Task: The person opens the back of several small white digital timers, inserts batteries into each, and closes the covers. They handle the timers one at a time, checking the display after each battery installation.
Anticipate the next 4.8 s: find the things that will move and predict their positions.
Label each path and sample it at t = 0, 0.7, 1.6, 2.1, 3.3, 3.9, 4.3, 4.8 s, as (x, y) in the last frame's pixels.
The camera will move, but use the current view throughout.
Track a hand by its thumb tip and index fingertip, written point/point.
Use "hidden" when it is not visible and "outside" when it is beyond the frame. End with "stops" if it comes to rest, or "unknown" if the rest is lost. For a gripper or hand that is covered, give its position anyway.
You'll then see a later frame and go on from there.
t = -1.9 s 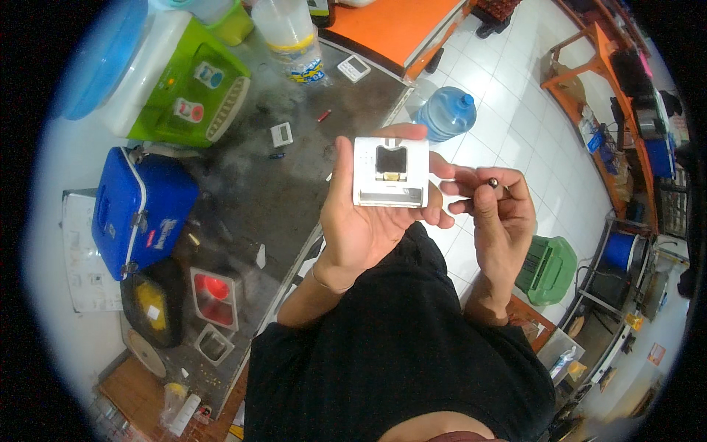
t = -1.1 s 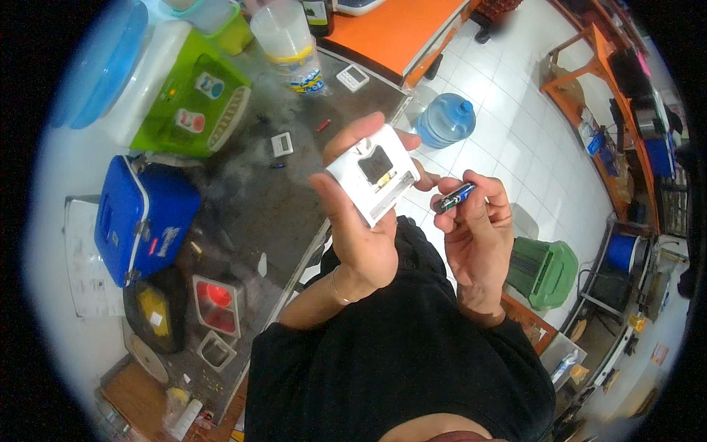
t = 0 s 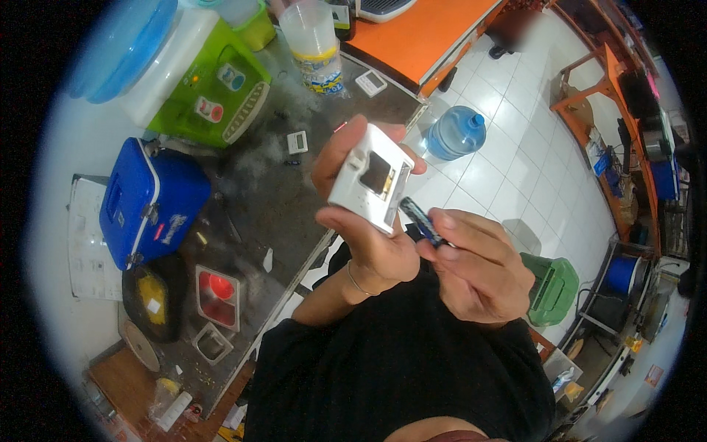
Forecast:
white digital timer with black magnet: (372, 179) (391, 210) (423, 177) (421, 173) (383, 141) (405, 169) (333, 188) (193, 283)
blue and black battery: (423, 223) hidden hidden hidden hidden hidden hidden (211, 284)
left hand: (312, 218)/(354, 120) (370, 255)/(380, 154) (465, 209)/(401, 128) (415, 187)/(404, 123) (352, 150)/(404, 124) (371, 154)/(438, 166) (302, 187)/(348, 185) (170, 318)/(186, 255)
right hand: (426, 260)/(444, 247) (406, 254)/(411, 231) (488, 190)/(433, 167) (466, 190)/(439, 156) (410, 198)/(409, 160) (382, 222)/(382, 210) (312, 254)/(311, 239) (253, 269)/(232, 261)

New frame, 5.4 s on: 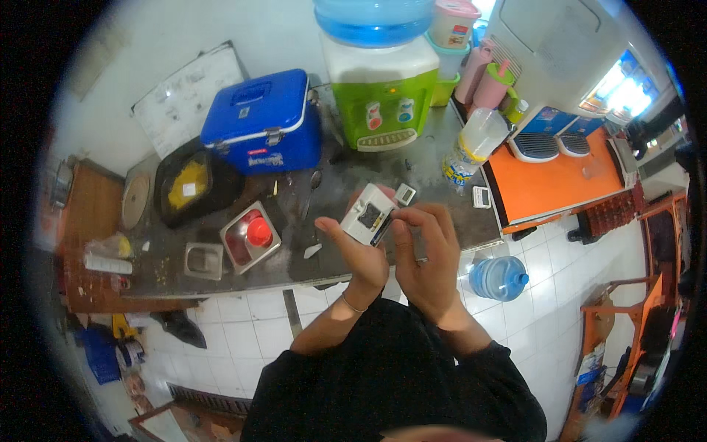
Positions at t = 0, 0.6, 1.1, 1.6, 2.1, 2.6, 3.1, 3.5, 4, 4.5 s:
white digital timer with black magnet: (368, 214) (381, 209) (392, 201) (409, 204) (400, 211) (341, 252) (263, 291) (231, 260) (255, 240) (269, 223)
blue and black battery: (381, 230) hidden hidden (406, 241) (401, 250) (354, 272) (286, 306) (265, 271) (295, 253) (303, 239)
metal spoon: (312, 190) (312, 190) (312, 190) (312, 190) (312, 190) (312, 190) (311, 199) (311, 216) (342, 226) (348, 218)
left hand: (310, 219)/(383, 194) (343, 219)/(392, 205) (352, 205)/(394, 202) (373, 187)/(429, 214) (358, 198)/(422, 228) (316, 255)/(356, 254) (249, 309)/(279, 287) (225, 296)/(250, 251) (235, 285)/(274, 225) (249, 252)/(295, 214)
right hand: (397, 227)/(401, 214) (398, 219)/(401, 218) (395, 222)/(397, 223) (428, 253)/(436, 239) (419, 270)/(427, 255) (378, 262)/(378, 253) (313, 211)/(307, 210) (314, 226)/(303, 220) (329, 241)/(308, 230) (326, 227)/(319, 220)

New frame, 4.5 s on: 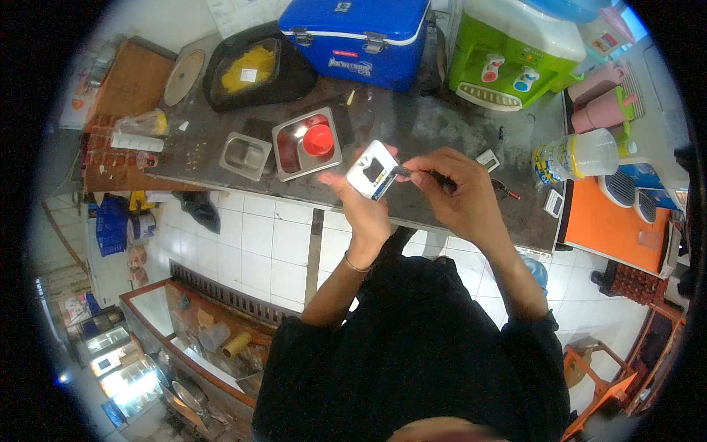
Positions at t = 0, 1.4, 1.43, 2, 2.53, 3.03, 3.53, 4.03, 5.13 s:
white digital timer with black magnet: (373, 170) (410, 135) (412, 134) stops
blue and black battery: (386, 183) hidden hidden hidden (547, 297) (585, 328) (622, 301) (566, 321) (549, 304)
metal spoon: (449, 181) (435, 153) stops
white digital timer with plain back: (487, 160) (487, 160) (487, 160) (496, 165) (582, 247) (605, 298) (572, 313) (604, 306) (604, 313)
left hand: (313, 178)/(383, 147) (406, 134)/(391, 139) (409, 134)/(390, 131) (496, 169)/(495, 155) (576, 178)/(588, 231) (594, 215)/(606, 264) (580, 253)/(581, 287) (584, 233)/(604, 259) (565, 237)/(602, 250)
right hand: (419, 180)/(414, 169) (444, 180)/(450, 167) (456, 189)/(464, 177) (501, 297)/(481, 298) (548, 300)/(540, 290) (588, 337)/(601, 329) (618, 293)/(630, 303) (547, 330)/(570, 334) (525, 318)/(543, 314)

